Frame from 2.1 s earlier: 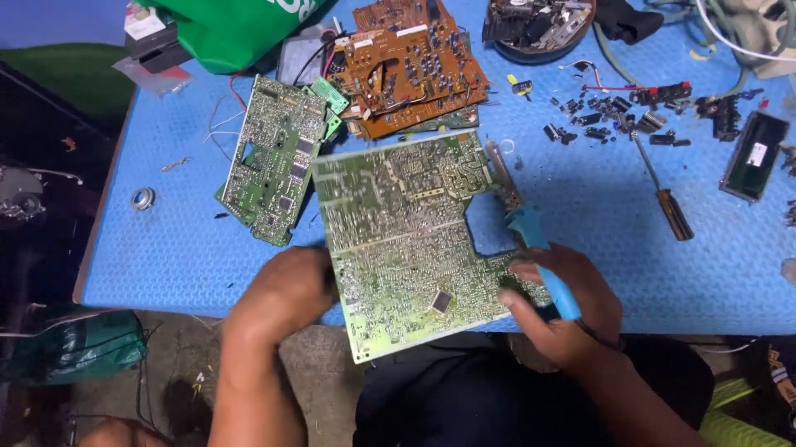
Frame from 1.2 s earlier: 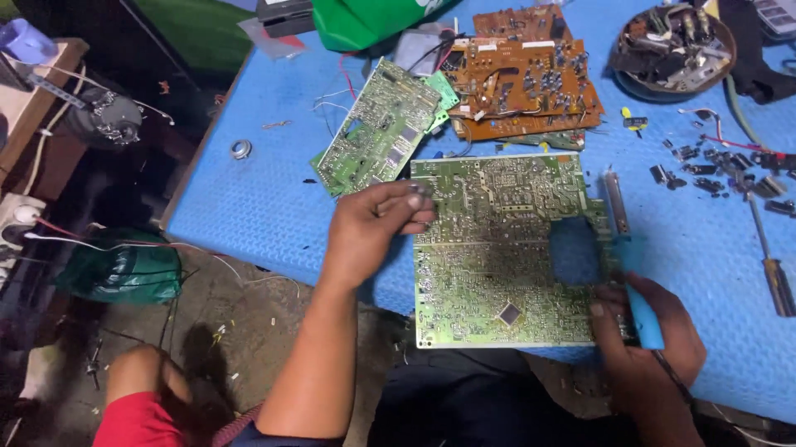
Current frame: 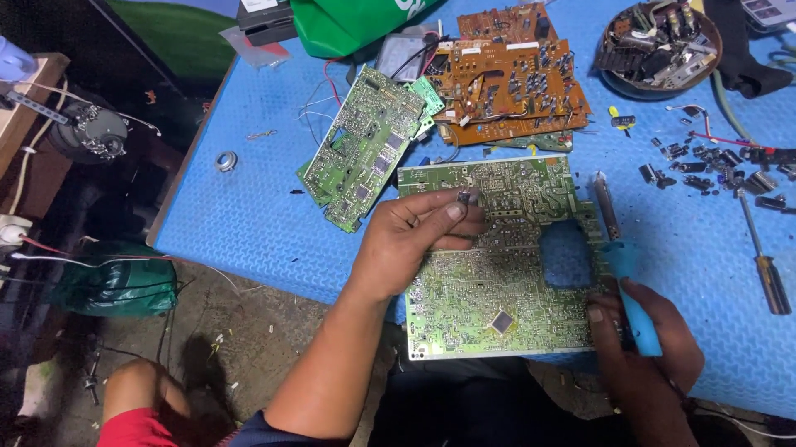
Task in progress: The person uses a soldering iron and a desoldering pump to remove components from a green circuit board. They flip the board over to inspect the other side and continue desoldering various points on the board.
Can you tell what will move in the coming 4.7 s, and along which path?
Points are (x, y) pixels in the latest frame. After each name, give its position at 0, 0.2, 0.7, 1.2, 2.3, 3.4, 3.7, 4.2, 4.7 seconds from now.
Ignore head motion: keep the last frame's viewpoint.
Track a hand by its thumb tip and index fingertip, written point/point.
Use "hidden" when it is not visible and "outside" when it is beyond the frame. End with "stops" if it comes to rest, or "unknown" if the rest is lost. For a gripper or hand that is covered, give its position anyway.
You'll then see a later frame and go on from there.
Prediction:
large green circuit board with cutout: (500, 258) (502, 260) (489, 263) (524, 289) (486, 256) (495, 163) (520, 157) (532, 178) (590, 218)
blue-handled soldering iron: (619, 261) (623, 262) (610, 261) (639, 272) (608, 264) (706, 251) (705, 246) (751, 205) outside
small black electronic component: (466, 199) (462, 197) (486, 210) hidden hidden hidden hidden hidden hidden
left hand: (457, 212)/(472, 198) (455, 211)/(463, 203) (482, 215)/(481, 213) (766, 140)/(762, 138) (415, 273)/(395, 242) (391, 208)/(380, 195) (413, 188)/(393, 165) (421, 194)/(425, 159) (424, 258)/(442, 230)
right hand: (599, 308)/(623, 282) (601, 309)/(623, 283) (598, 310)/(613, 288) (619, 308)/(633, 289) (590, 312)/(614, 285) (657, 306)/(724, 278) (651, 311)/(720, 274) (666, 267)/(774, 236) outside

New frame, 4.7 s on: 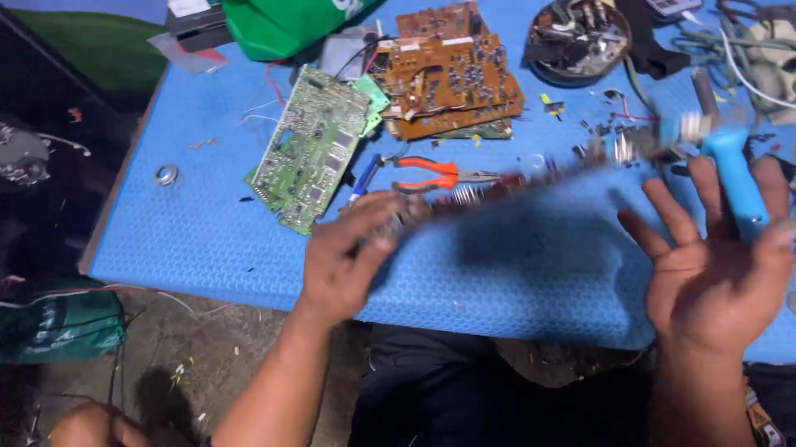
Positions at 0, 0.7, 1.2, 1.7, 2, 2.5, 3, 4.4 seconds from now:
large green circuit board with cutout: (535, 184) (506, 289) (482, 214) (506, 189) (540, 186) (574, 177) (600, 149) (425, 223)
blue-handled soldering iron: (726, 149) (719, 167) (697, 163) (708, 151) (761, 139) outside hidden (554, 219)
left hand: (386, 239)/(401, 211) (387, 288)/(371, 247) (373, 252)/(368, 211) (397, 234)/(382, 187) (429, 219)/(398, 178) (458, 214)/(429, 163) (544, 212)/(515, 166) (412, 246)/(399, 260)
right hand: (762, 221)/(759, 163) (673, 293)/(763, 192) (600, 284)/(710, 197) (647, 229)/(745, 171) (667, 227)/outside (722, 228)/(784, 156) (688, 274)/(746, 255) (535, 295)/(578, 250)

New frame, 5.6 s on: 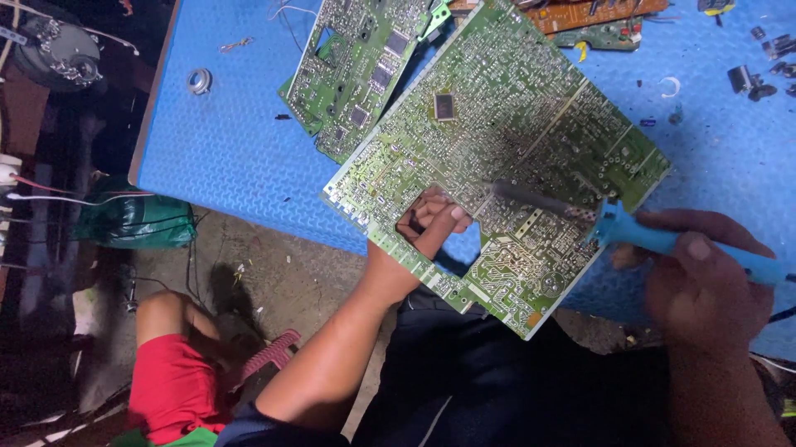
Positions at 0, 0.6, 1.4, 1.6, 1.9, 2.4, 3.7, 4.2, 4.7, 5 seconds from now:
large green circuit board with cutout: (500, 168) (540, 186) (540, 184) (551, 187) (516, 176) (516, 176) (516, 176) (558, 185) (559, 181) (557, 177)
blue-handled soldering iron: (618, 225) (750, 220) (707, 159) (697, 145) (682, 125) (502, 110) (727, 147) (690, 171) (672, 176) (670, 177)
blue and silver desoldering pump: (403, 144) (403, 144) (403, 144) (403, 144) (403, 144) hidden (356, 110) (412, 153) stops
left hand: (457, 211)/(469, 225) (467, 274)/(503, 234) (472, 267)/(508, 277) (479, 272)/(512, 272) (426, 342)/(428, 319) (424, 132)/(425, 117) (345, 156)/(337, 135) (433, 182)/(416, 178) stops
right hand: (684, 242)/(652, 224) outside unknown

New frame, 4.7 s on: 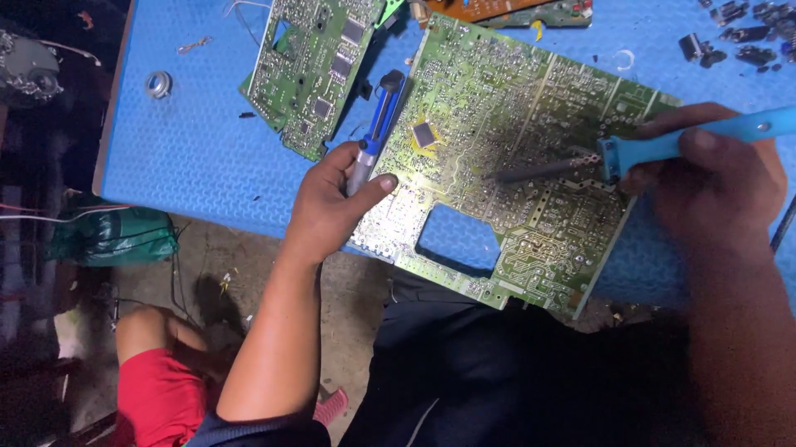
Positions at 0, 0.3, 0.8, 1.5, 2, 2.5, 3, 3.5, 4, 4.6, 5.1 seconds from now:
large green circuit board with cutout: (512, 168) (511, 164) (507, 163) (505, 164) (499, 154) (461, 80) (478, 79) (482, 80) (481, 81) (496, 78) (496, 78)
blue-handled soldering iron: (624, 155) (622, 157) (602, 175) (586, 223) (635, 224) (683, 188) (609, 173) (583, 190) (577, 190) (580, 192) (577, 186)
blue and silver desoldering pump: (367, 155) (369, 153) (365, 155) (365, 156) (359, 153) (349, 152) (368, 147) (359, 151) (358, 151) (329, 138) (295, 69)
left hand: (390, 181)/(378, 175) (391, 181)/(379, 172) (387, 181)/(379, 169) (387, 183)/(379, 169) (379, 181)/(370, 185) (378, 165)/(373, 168) (384, 163)/(380, 167) (380, 166)/(372, 157) (379, 166)/(372, 159) (339, 152)/(335, 129) (303, 75)/(306, 23)
right hand: (694, 148)/(648, 130) (692, 143)/(655, 130) (648, 164)/(664, 170) (640, 237)/(631, 211) (684, 261)/(683, 225) (719, 227)/(723, 193) (646, 204)/(644, 175) (613, 212)/(615, 189) (610, 212)/(609, 190) (612, 214)/(610, 193) (614, 208)/(609, 190)

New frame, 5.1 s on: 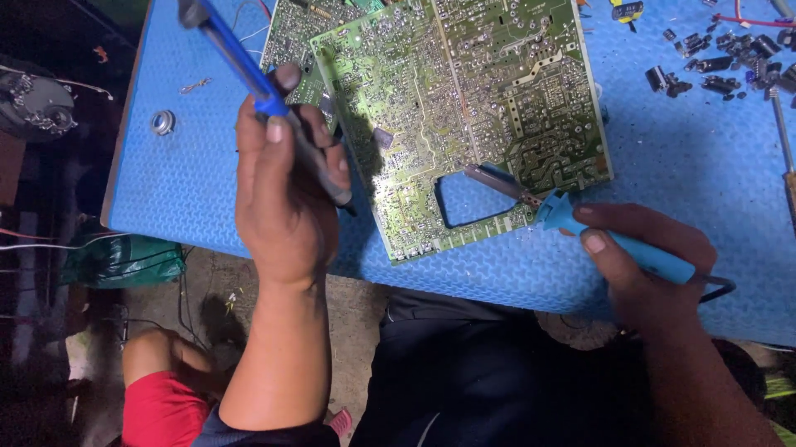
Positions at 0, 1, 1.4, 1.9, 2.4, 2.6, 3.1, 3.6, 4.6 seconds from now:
blue-handled soldering iron: (556, 212) (558, 207) (560, 209) (559, 209) (557, 209) (557, 211) (574, 206) stops
blue and silver desoldering pump: (280, 118) (283, 127) (304, 104) (400, 93) (419, 107) (431, 114) (351, 104) (332, 113) (297, 166)
left hand: (284, 127)/(289, 78) (135, 92)/(297, 155) (256, 67)/(313, 55) (416, 95)/(399, 34) (442, 106)/(433, 57) (457, 119)/(457, 83) (336, 91)/(333, 49) (314, 104)/(306, 57) (290, 148)/(296, 118)
right hand: (591, 234)/(586, 216) (592, 228)/(591, 209) (594, 229)/(591, 210) (593, 231)/(592, 212) (590, 231)/(588, 213) (589, 232)/(586, 214) (609, 222)/(607, 201) (606, 223)/(602, 203) (604, 225)/(604, 204)

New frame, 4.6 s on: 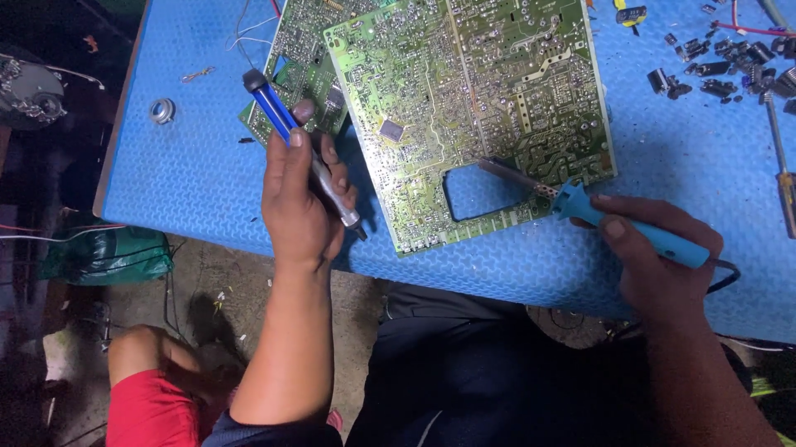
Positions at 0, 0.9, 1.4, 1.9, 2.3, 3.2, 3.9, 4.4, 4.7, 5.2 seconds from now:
blue and silver desoldering pump: (306, 155) (313, 152) (321, 156) (323, 156) (322, 156) (330, 57) (402, 41) (451, 52) (478, 62) (510, 80)
left hand: (300, 136)/(306, 107) (310, 139)/(318, 109) (322, 141)/(331, 117) (323, 143)/(335, 118) (323, 144)/(334, 119) (329, 12)/(338, 14) outside/(400, 27) (478, 42)/(479, 5) (501, 66)/(507, 1) (537, 90)/(554, 16)

